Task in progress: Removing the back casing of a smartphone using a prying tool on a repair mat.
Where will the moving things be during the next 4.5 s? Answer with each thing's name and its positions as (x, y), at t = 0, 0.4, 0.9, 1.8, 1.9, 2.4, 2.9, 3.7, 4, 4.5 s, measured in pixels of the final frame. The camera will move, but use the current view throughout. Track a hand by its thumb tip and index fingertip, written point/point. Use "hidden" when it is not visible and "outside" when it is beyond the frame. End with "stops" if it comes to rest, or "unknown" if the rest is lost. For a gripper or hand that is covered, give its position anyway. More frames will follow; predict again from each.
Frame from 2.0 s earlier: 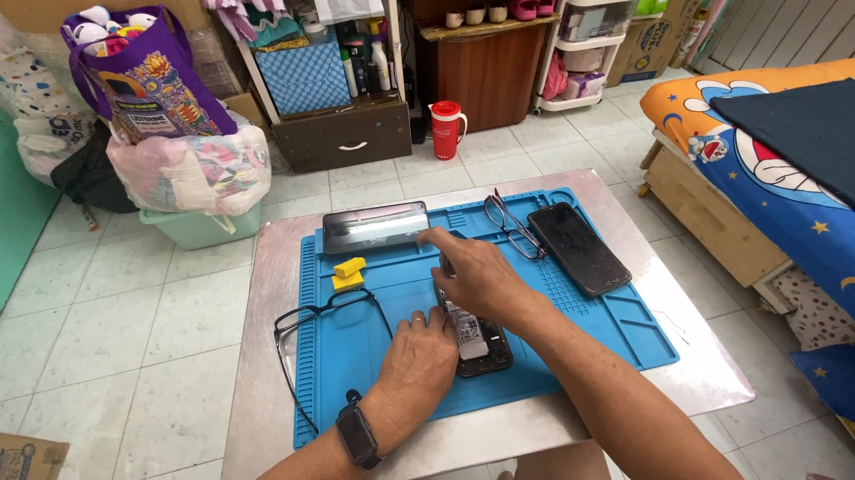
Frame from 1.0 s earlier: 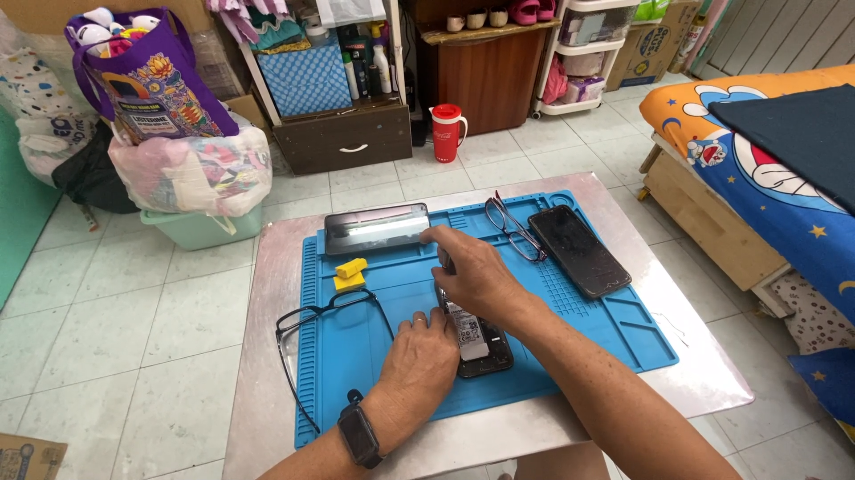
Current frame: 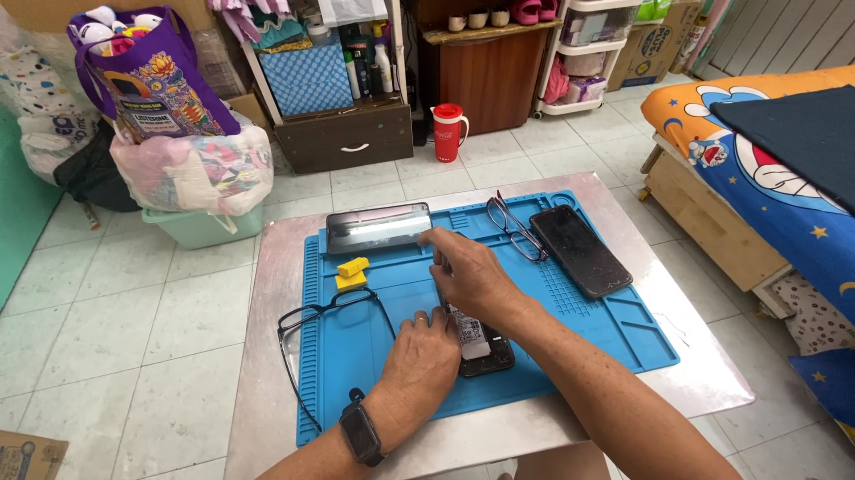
right hand: (439, 266)/(421, 244) (438, 268)/(427, 241) (439, 263)/(429, 245) (439, 266)/(432, 245) (438, 265)/(431, 245) (441, 256)/(450, 263) (448, 256)/(458, 265) (444, 255)/(444, 255) stops

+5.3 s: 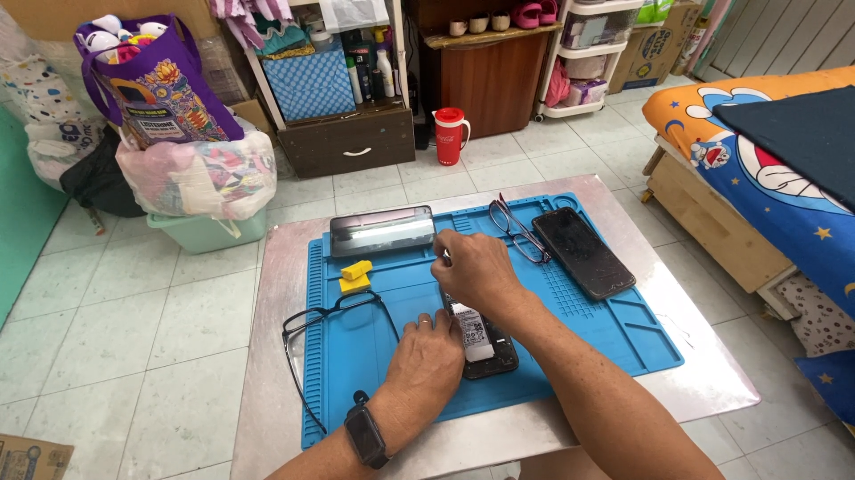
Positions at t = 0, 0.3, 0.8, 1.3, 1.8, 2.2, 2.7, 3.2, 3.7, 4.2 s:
right hand: (447, 260)/(445, 255) (445, 262)/(445, 260) (440, 254)/(438, 251) (439, 255)/(437, 250) (447, 256)/(449, 263) (436, 256)/(451, 254) (428, 263)/(448, 267) (426, 260)/(444, 256) (429, 265)/(447, 249) (442, 270)/(423, 247)

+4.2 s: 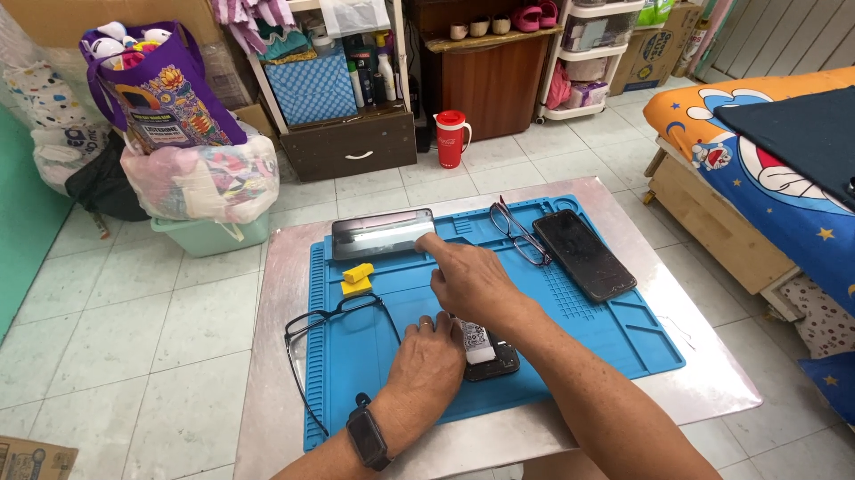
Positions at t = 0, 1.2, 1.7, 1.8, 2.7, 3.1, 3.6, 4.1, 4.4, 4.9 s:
right hand: (443, 272)/(425, 249) (437, 262)/(430, 236) (439, 262)/(448, 255) (447, 266)/(441, 254) (447, 275)/(429, 249) (430, 270)/(427, 235) (449, 269)/(431, 241) (422, 260)/(435, 249) (448, 258)/(451, 265) (443, 258)/(443, 257)

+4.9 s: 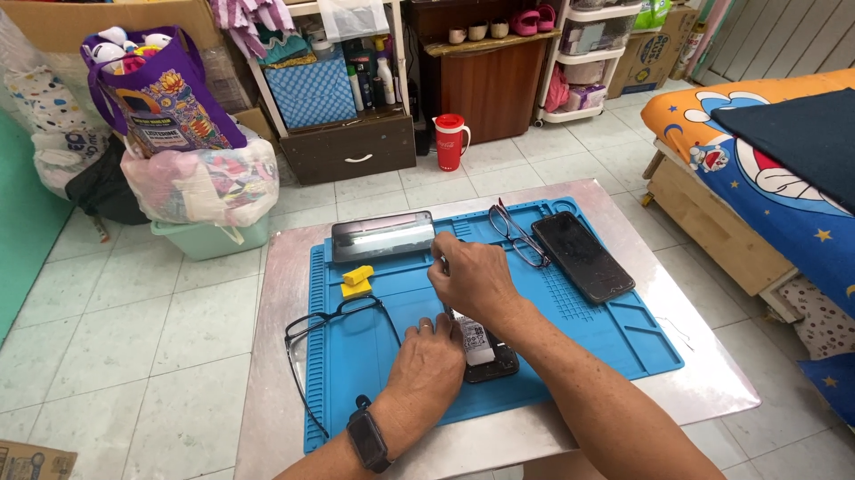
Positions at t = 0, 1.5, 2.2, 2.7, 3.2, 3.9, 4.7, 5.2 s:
right hand: (443, 260)/(443, 258) (441, 263)/(452, 263) (437, 262)/(455, 264) (443, 266)/(445, 259) (435, 270)/(440, 253) (426, 272)/(426, 239) (440, 268)/(433, 237) (442, 266)/(424, 249)

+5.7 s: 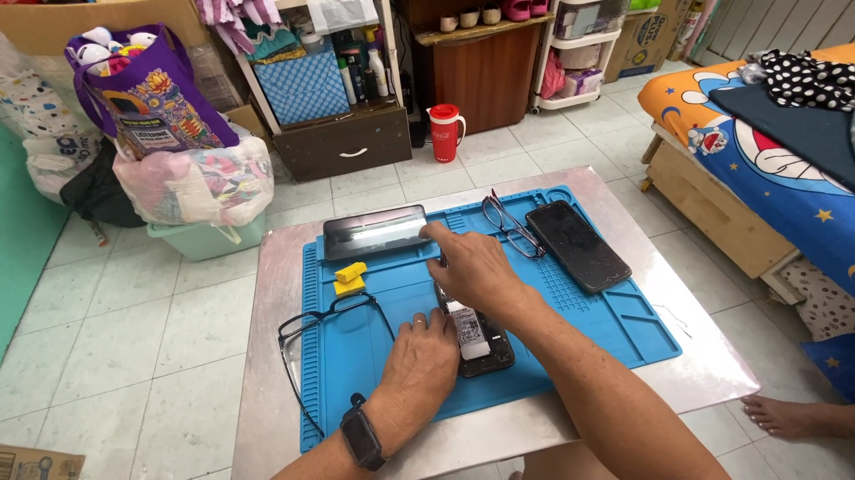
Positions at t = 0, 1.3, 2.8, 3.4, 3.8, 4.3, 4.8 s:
left hand: (440, 340)/(448, 323) (440, 340)/(447, 324) (437, 341)/(446, 325) (435, 336)/(447, 318) (441, 332)/(450, 312) (442, 326)/(452, 295) (424, 330)/(442, 289)
right hand: (436, 260)/(427, 235) (427, 264)/(425, 235) (429, 263)/(420, 235) (437, 280)/(399, 241) (421, 264)/(416, 234) (439, 267)/(413, 230) (425, 262)/(426, 228)

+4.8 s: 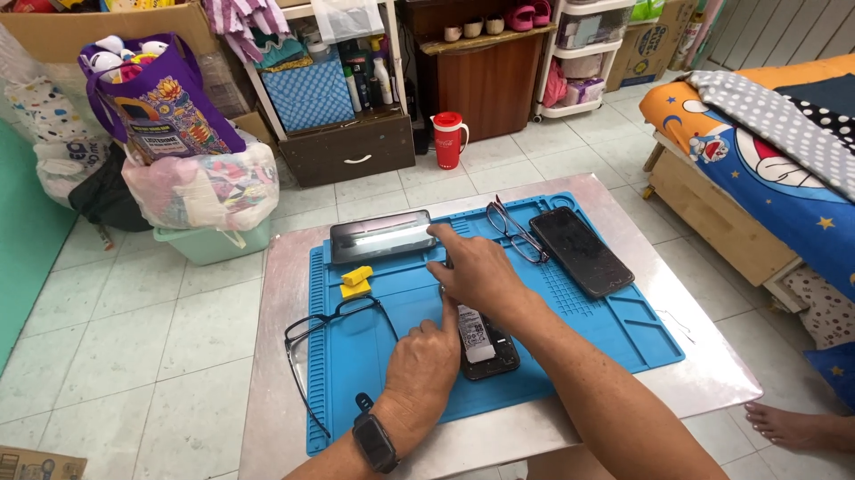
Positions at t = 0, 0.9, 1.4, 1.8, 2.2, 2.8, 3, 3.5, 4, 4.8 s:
small precision screwdriver: (449, 263) (445, 270) (444, 267) (446, 265) (447, 265) (448, 264) (449, 269) (443, 269) stops
left hand: (429, 333)/(447, 293) (427, 338)/(441, 328) (432, 341)/(445, 325) (435, 343)/(449, 321) (433, 341)/(449, 321) (434, 344)/(442, 345) (435, 345)/(440, 348) (436, 347)/(440, 345) (438, 345)/(445, 340) (439, 343)/(444, 339)
right hand: (430, 266)/(432, 233) (442, 267)/(421, 243) (441, 273)/(418, 237) (442, 271)/(421, 235) (439, 272)/(420, 236) (431, 266)/(429, 238) (446, 274)/(422, 240) (426, 268)/(427, 247) (435, 276)/(405, 250) (438, 269)/(419, 251)

